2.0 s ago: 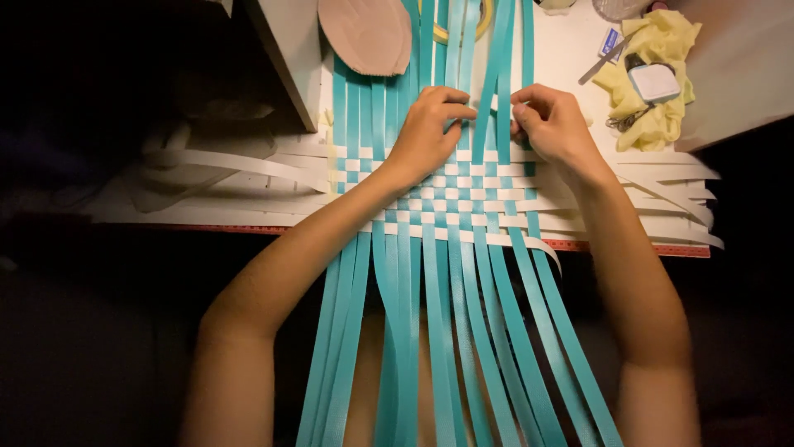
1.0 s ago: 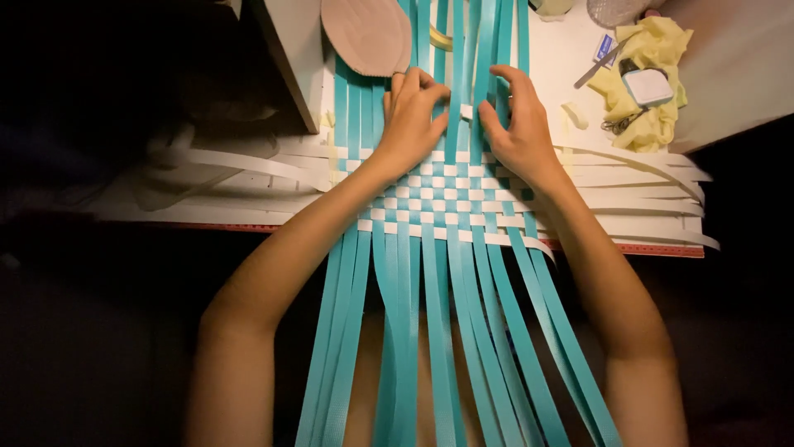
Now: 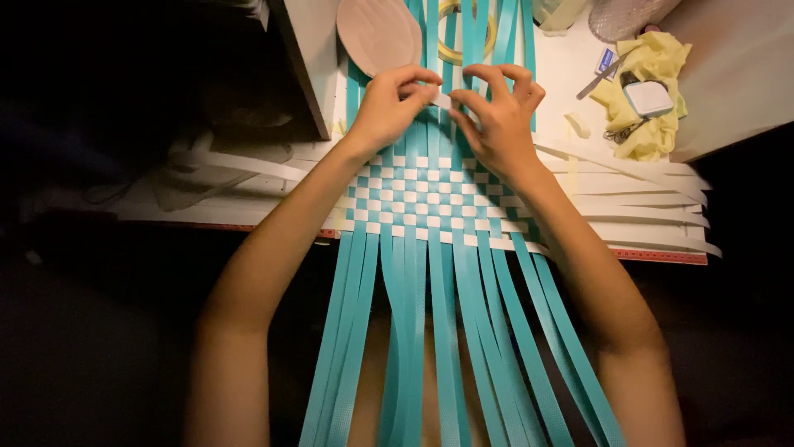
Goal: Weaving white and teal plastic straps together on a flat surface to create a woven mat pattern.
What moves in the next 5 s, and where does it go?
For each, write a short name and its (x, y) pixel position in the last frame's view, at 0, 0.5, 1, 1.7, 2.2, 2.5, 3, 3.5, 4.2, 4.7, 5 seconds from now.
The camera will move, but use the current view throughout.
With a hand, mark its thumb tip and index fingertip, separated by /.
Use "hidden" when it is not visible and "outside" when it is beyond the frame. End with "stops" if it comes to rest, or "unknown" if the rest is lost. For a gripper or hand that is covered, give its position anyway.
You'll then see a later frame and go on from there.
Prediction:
white plastic strap: (543, 143) (534, 140) (526, 136) (526, 142) (524, 146) (522, 149) (522, 148) (517, 144) (517, 137) (517, 122) (508, 114)
left hand: (434, 88)/(444, 84) (434, 69)/(430, 54) (424, 101)/(429, 94) (400, 106)/(399, 120) (421, 133)/(401, 116) (413, 138)/(404, 109) (384, 111)/(404, 102) (397, 103)/(402, 88) (392, 125)/(379, 118) (392, 128)/(376, 119) (395, 134)/(369, 123)
right hand: (452, 102)/(453, 99) (461, 94)/(463, 88) (453, 104)/(447, 106) (441, 101)/(443, 105) (439, 101)/(439, 110) (438, 102)/(440, 113) (450, 99)/(444, 111) (427, 110)/(421, 106) (422, 100)/(410, 84) (410, 97)/(416, 70) (426, 89)/(431, 89)

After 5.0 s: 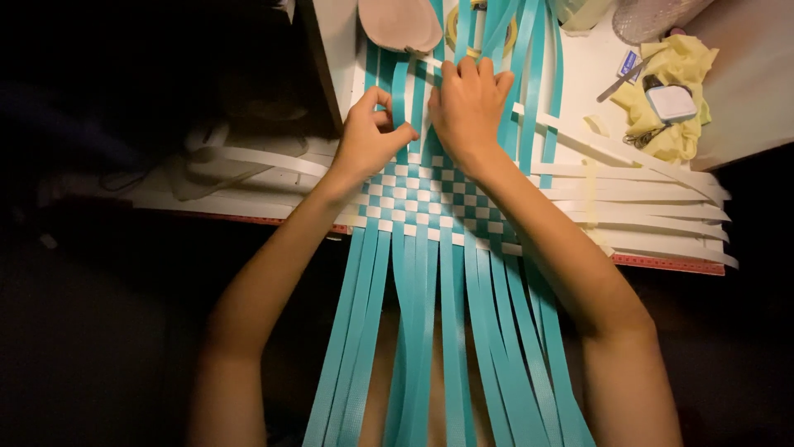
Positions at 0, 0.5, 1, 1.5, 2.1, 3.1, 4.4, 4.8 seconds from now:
white plastic strap: (527, 114) (525, 115) (525, 134) (523, 133) (519, 146) (520, 143) (519, 131) (521, 132)
pink oval container: (401, 21) (401, 21) (401, 21) (401, 21) (401, 21) (423, 18) hidden hidden
teal plastic strap: (398, 106) (392, 111) (410, 99) (406, 112) (404, 140) (404, 140) hidden hidden
left hand: (413, 131)/(387, 120) (404, 147)/(392, 145) (403, 108)/(413, 103) (387, 94)/(401, 87) (390, 129)/(377, 132) (396, 41)/(402, 39) (379, 136)/(368, 113) (397, 112)/(381, 63)
right hand: (444, 87)/(449, 87) (464, 75)/(453, 83) (427, 81)/(439, 83) (421, 104)/(422, 96) (411, 87)/(412, 69) (421, 90)/(414, 68) (413, 101)/(407, 87) (416, 102)/(417, 92)

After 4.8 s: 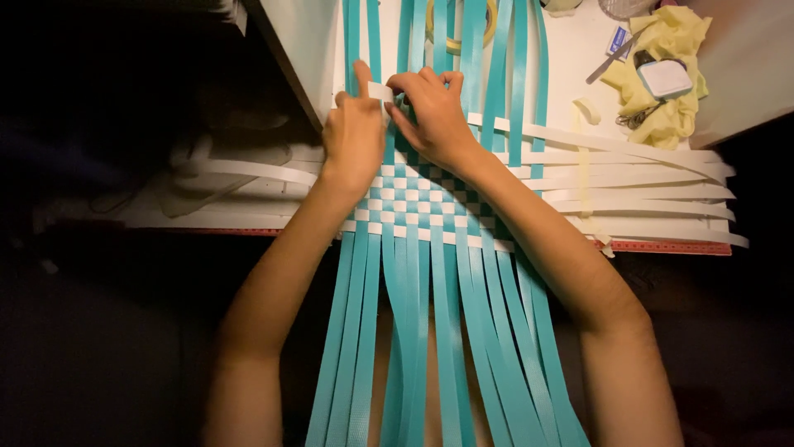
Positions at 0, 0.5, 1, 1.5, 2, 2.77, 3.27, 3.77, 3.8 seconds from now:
white plastic strap: (501, 124) (497, 130) (495, 135) (473, 124) (445, 146) stops
left hand: (377, 113)/(354, 64) (361, 130)/(333, 71) (338, 138)/(349, 66) (329, 140)/(330, 145) (280, 137)/(282, 134) (361, 177)/(355, 144) stops
right hand: (392, 102)/(391, 92) (382, 98)/(388, 111) (370, 107)/(375, 107) (368, 149)/(373, 136) (515, 130)/(505, 108) (530, 170)/(526, 140) (536, 168)/(529, 143) (532, 152)/(548, 141) (531, 151)/(550, 142)

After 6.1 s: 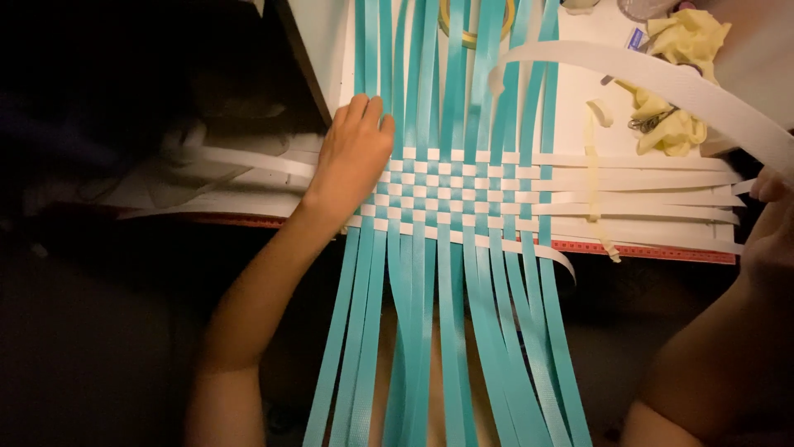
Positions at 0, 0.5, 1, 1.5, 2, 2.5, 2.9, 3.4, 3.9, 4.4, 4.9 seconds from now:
white plastic strap: hidden hidden (674, 132) (669, 142) (670, 150) (762, 191) (549, 111) (488, 129) (500, 141) (489, 135) (484, 138)
teal plastic strap: (397, 144) (397, 144) (397, 144) (397, 144) (403, 135) (392, 86) (368, 115) (381, 114) (398, 123) (387, 116) (387, 116)
left hand: (372, 131)/(383, 124) (370, 55)/(382, 59) (390, 68)/(391, 0) (384, 76)/(396, 24) (391, 16)/outside (400, 82)/(397, 91) (382, 130)/(390, 126) (387, 127)/(395, 128) (388, 132)/(393, 132) (389, 132)/(379, 112) (364, 124)/(373, 135)

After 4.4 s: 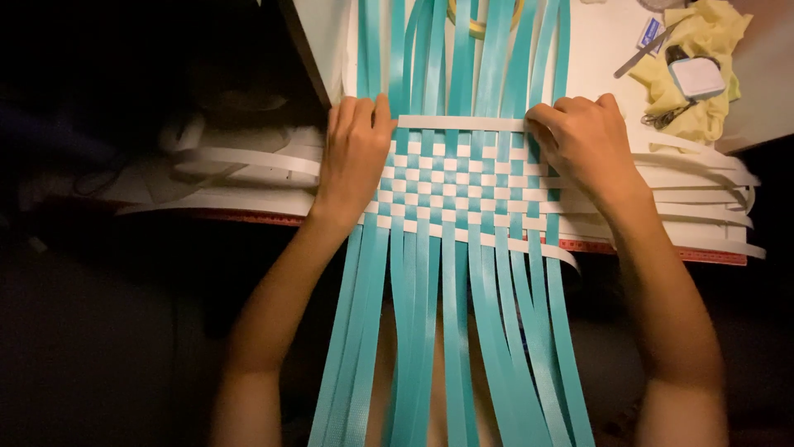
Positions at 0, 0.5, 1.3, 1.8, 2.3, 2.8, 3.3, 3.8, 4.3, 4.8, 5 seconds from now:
white plastic strap: (496, 124) (491, 127) (552, 154) (537, 137) (539, 154) (534, 151) (533, 156) (539, 158) (584, 152) (685, 119) (647, 137)
left hand: (394, 119)/(383, 99) (368, 111)/(377, 122) (401, 101)/(406, 94) (418, 136)/(410, 136) (427, 120)/(414, 111) (404, 126)/(410, 139) (399, 137)/(410, 139) (399, 130)/(408, 127) (403, 133)/(418, 129) (504, 161)/(527, 142) (516, 154)/(539, 132)
right hand: (538, 120)/(539, 123) (529, 127)/(535, 120) (439, 132)/(438, 124) (445, 113)/(441, 112) (453, 103)/(452, 109) (447, 110)/(447, 112) (429, 125)/(421, 118) (445, 101)/(437, 76) (503, 116)/(478, 91) (705, 118)/(703, 125) (655, 138)/(656, 138)

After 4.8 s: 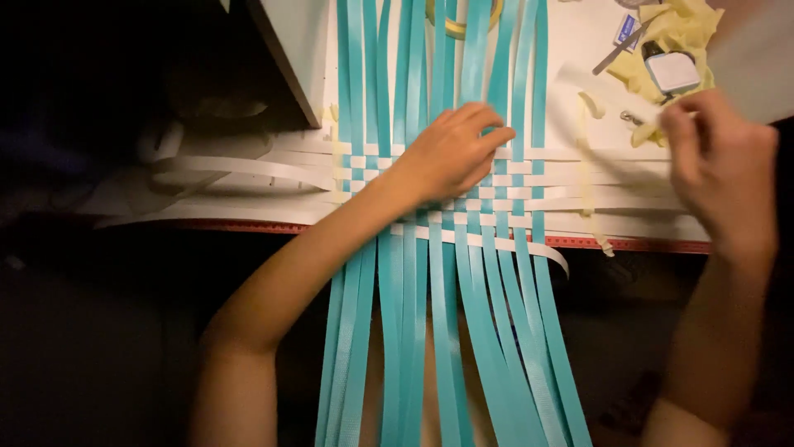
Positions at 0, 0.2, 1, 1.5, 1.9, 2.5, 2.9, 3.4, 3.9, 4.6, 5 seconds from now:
white plastic strap: (658, 114) (623, 132) (608, 126) (594, 153) (592, 160) (592, 150) (575, 148) (594, 140) (601, 132) (610, 151) (610, 153)
left hand: (485, 160)/(506, 141) (497, 153)/(518, 130) (495, 161)/(523, 155) (491, 149)/(518, 130) (493, 150)/(518, 132) (489, 141)/(522, 116) (499, 150)/(527, 134) (488, 135)/(505, 125) (484, 120)/(486, 133) (485, 119)/(489, 126) (474, 115)/(489, 118)
right hand: (676, 113)/(675, 120) (630, 133)/(632, 134) (620, 125)/(613, 131) (597, 145)/(603, 162) (597, 146)/(610, 156) (601, 138)/(599, 147) (573, 133)/(592, 151) (570, 134)/(602, 138) (577, 122)/(605, 127) (506, 129)/(521, 120) (514, 119)/(517, 128)

